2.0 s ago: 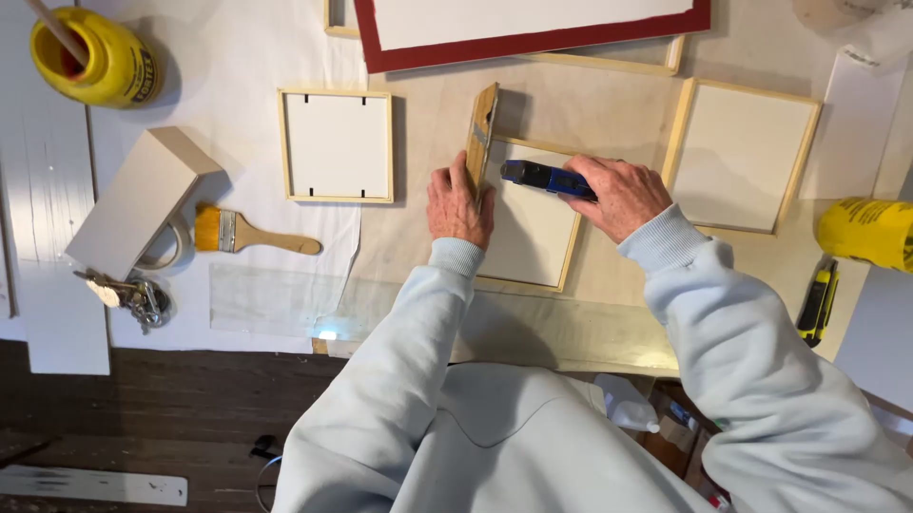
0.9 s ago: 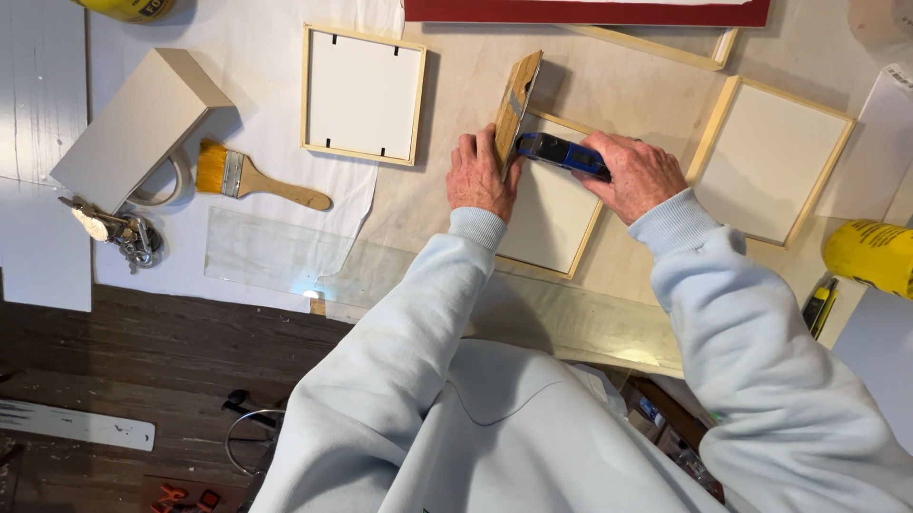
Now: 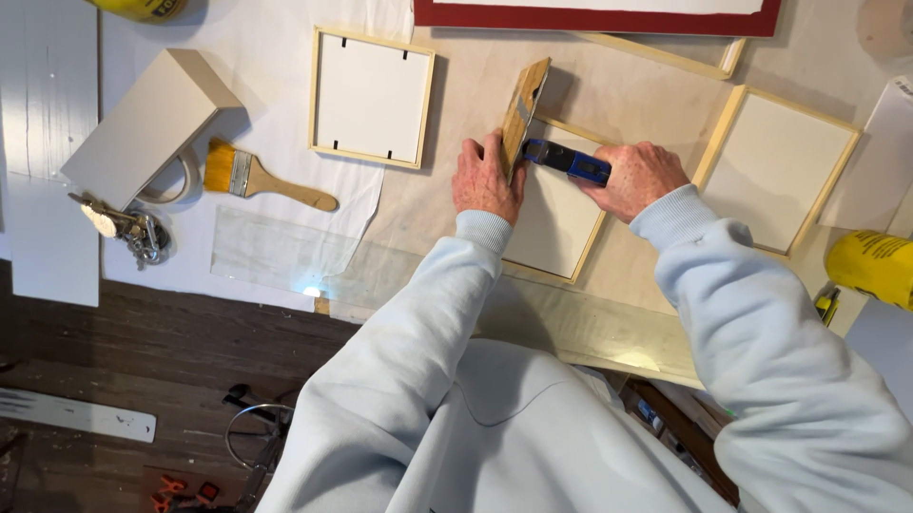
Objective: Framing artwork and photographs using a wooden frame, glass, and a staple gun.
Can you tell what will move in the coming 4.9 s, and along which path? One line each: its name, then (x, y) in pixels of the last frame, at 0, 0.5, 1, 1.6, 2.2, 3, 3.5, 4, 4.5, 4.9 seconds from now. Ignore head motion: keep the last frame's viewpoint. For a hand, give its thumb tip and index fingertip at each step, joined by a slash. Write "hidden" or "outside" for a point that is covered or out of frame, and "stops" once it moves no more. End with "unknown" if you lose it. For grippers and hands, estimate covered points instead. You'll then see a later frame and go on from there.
blue and black staple gun: (576, 164) (589, 201) (548, 242) (545, 243) (543, 242) (689, 279) (733, 289) stops
long wooden block: (518, 123) (512, 130) (505, 142) (503, 144) (502, 144) (504, 151) (469, 161) (463, 263) (497, 262) (569, 98)
left hand: (525, 167)/(499, 137) (528, 190)/(488, 135) (503, 246)/(477, 181) (500, 244)/(476, 183) (496, 242)/(474, 181) (494, 229)/(476, 184) (466, 231)/(450, 209) (505, 307)/(491, 296) (542, 313)/(523, 292) (538, 176)/(530, 117)
right hand: (580, 183)/(604, 181) (597, 223)/(610, 213) (560, 256)/(566, 246) (557, 255)/(563, 246) (552, 258)/(563, 246) (677, 293)/(702, 305) (663, 247)/(689, 223) (566, 146)/(546, 110) (584, 139)/(571, 120) (576, 245)/(588, 229)

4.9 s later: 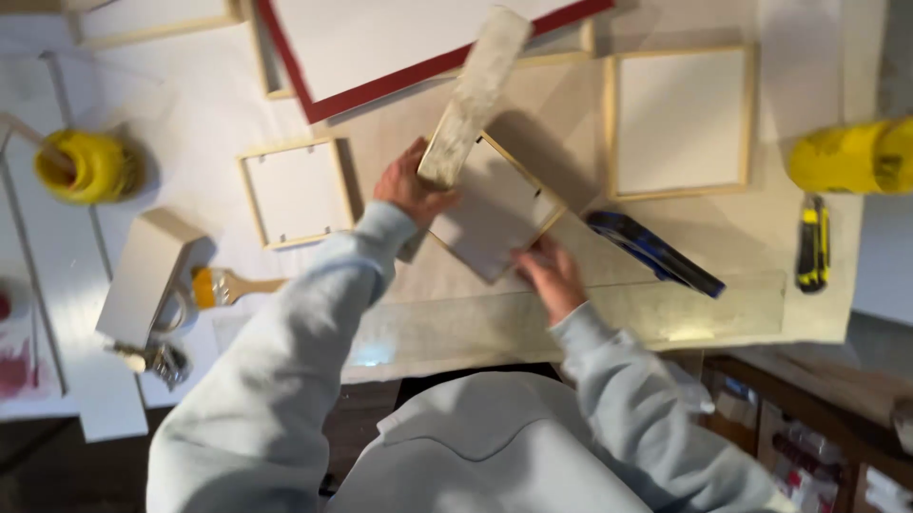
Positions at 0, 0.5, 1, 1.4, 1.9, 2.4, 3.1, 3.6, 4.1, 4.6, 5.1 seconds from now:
blue and black staple gun: (656, 254) (656, 254) (633, 250) (489, 191) (481, 194) (474, 194) (466, 195) (456, 197) (466, 228) (450, 272) (439, 273)
long wooden block: (462, 125) (531, 124) (418, 181) (414, 181) (421, 172) (417, 173) (417, 174) (413, 177) (409, 182) (410, 191) (406, 195)
left hand: (460, 201)/(439, 153) (486, 190)/(483, 135) (436, 238)/(414, 210) (441, 235)/(409, 202) (447, 218)/(412, 197) (453, 213)/(417, 201) (451, 209)/(421, 206) (449, 208)/(419, 207) (455, 249)/(411, 210) (458, 269)/(416, 231) (453, 269)/(411, 233)
right hand: (511, 252)/(527, 232) (496, 284)/(501, 274) (640, 268)/(652, 248) (521, 201)/(514, 182) (520, 203)/(513, 182) (519, 202)/(514, 179) (513, 201)/(506, 179) (498, 204)/(512, 190) (520, 227)/(526, 211) (508, 263)/(512, 246) (502, 262)/(505, 246)

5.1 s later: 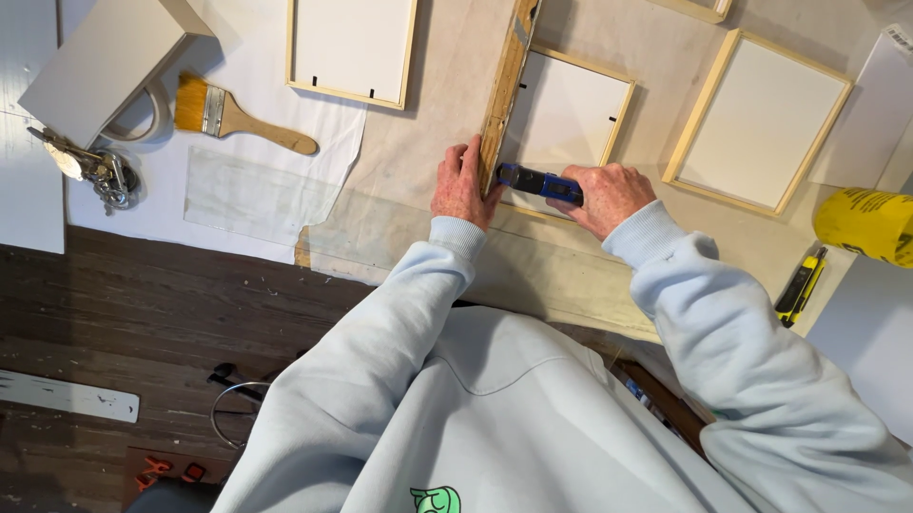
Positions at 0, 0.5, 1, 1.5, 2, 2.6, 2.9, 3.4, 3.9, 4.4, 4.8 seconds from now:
blue and black staple gun: (551, 185) (549, 192) (575, 200) (697, 242) (733, 263) stops
long wooden block: (505, 88) (508, 85) (510, 84) (530, 80) (543, 80) stops
wooden frame with photo collage: (562, 134) (562, 134) (562, 134) (562, 134) (566, 143) (564, 140) (565, 142) (669, 249) (666, 257) (675, 247) (683, 258)
left hand: (503, 194)/(476, 138) (501, 197)/(475, 139) (501, 195)/(473, 141) (470, 169)/(462, 130) (522, 197)/(542, 134) (537, 196)/(516, 122) (531, 181)/(490, 111) (567, 235)/(544, 221) (567, 302)/(558, 298) (569, 287)/(562, 310) (579, 291)/(563, 307)
right hand: (562, 204)/(569, 189) (562, 211)/(567, 193) (581, 224)/(587, 209) (684, 260)/(704, 254) (556, 221)/(589, 158) (566, 178)/(626, 138) (580, 182)/(628, 151) (728, 273)/(726, 233) (737, 273)/(737, 254) (729, 265)/(737, 245) (734, 273)/(789, 271)

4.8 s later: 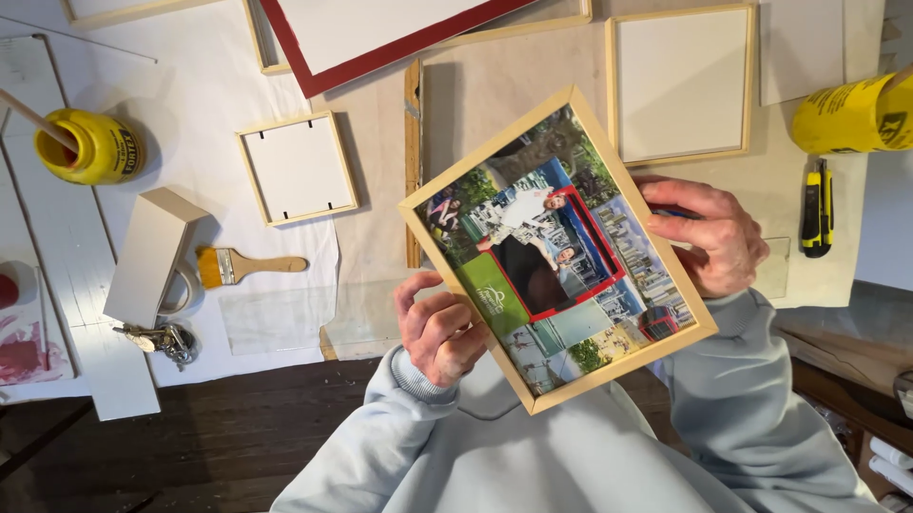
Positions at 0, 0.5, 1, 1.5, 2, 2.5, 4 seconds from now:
blue and black staple gun: (680, 218) (680, 218) (680, 218) (680, 218) (680, 218) (680, 218) (481, 195)
long wooden block: (414, 157) (414, 157) (414, 157) (414, 157) (414, 157) (414, 157) (389, 158)
wooden frame with photo collage: (553, 251) (528, 197) (500, 195) (505, 194) (501, 193) (510, 193) (510, 193)
left hand: (498, 308)/(482, 327) (473, 210)/(447, 186) (505, 148)/(515, 138) (503, 217)/(489, 182) (482, 248)/(441, 205) (471, 249)/(445, 209) (443, 214)/(410, 196)
right hand: (624, 240)/(658, 222) (582, 204)/(593, 201) (517, 244)/(511, 250) (552, 226)/(563, 199) (563, 222)/(563, 181) (559, 237)/(562, 194) (503, 203)/(495, 187)

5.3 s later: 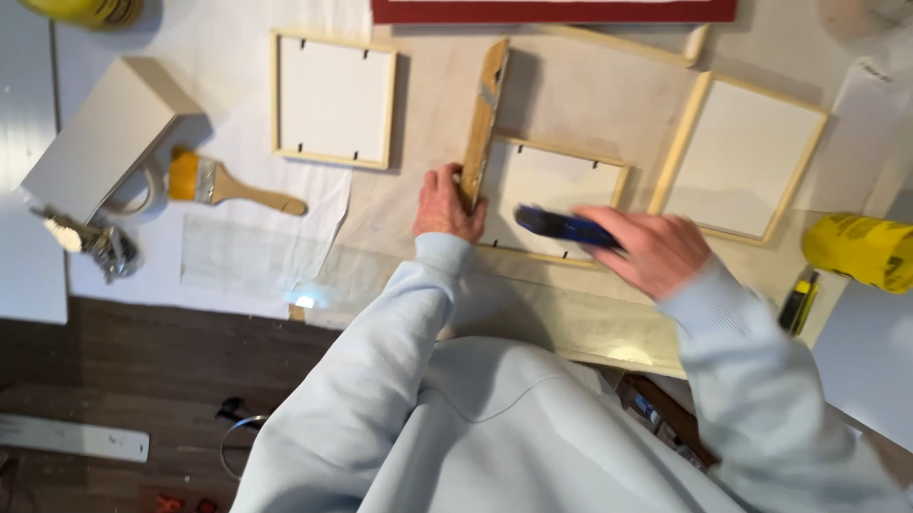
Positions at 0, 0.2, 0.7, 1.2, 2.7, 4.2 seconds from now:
blue and black staple gun: (576, 229) (686, 277) (720, 290) (717, 287) (555, 179) (552, 182)
long wooden block: (482, 131) (486, 134) (502, 142) (497, 140) (497, 131) (494, 128)
left hand: (487, 207)/(459, 169) (480, 211)/(465, 166) (496, 218)/(517, 163) (493, 227)/(514, 163) (497, 205)/(472, 159) (499, 188)/(472, 170)
right hand: (594, 250)/(580, 209) (694, 298)/(702, 269) (733, 311)/(737, 279) (730, 309)/(733, 278) (567, 198)/(557, 164) (559, 203)/(576, 188)

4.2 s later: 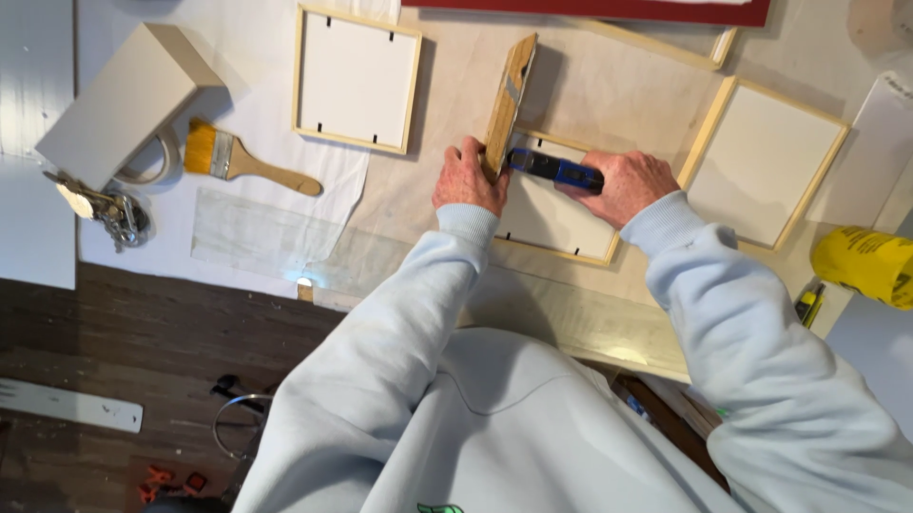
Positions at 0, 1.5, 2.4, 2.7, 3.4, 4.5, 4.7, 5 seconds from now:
blue and black staple gun: (564, 172) (539, 221) (710, 295) (707, 288) (741, 307) (718, 290) (701, 269) (580, 178)
long wooden block: (506, 114) (493, 123) (489, 128) (477, 129) (520, 233) (498, 114) (488, 130) (491, 119)
left hand: (507, 177)/(481, 156) (488, 219)/(465, 174) (479, 207)/(463, 176) (472, 201)/(456, 168) (559, 285)/(538, 272) (502, 182)/(486, 154) (483, 197)/(470, 150) (491, 180)/(472, 139)
right hand: (569, 194)/(586, 181) (558, 238)/(562, 221) (703, 310)/(723, 314) (699, 305)/(720, 295) (577, 151)/(582, 152) (713, 309)/(735, 294) (700, 290)/(712, 261) (583, 196)/(580, 168)

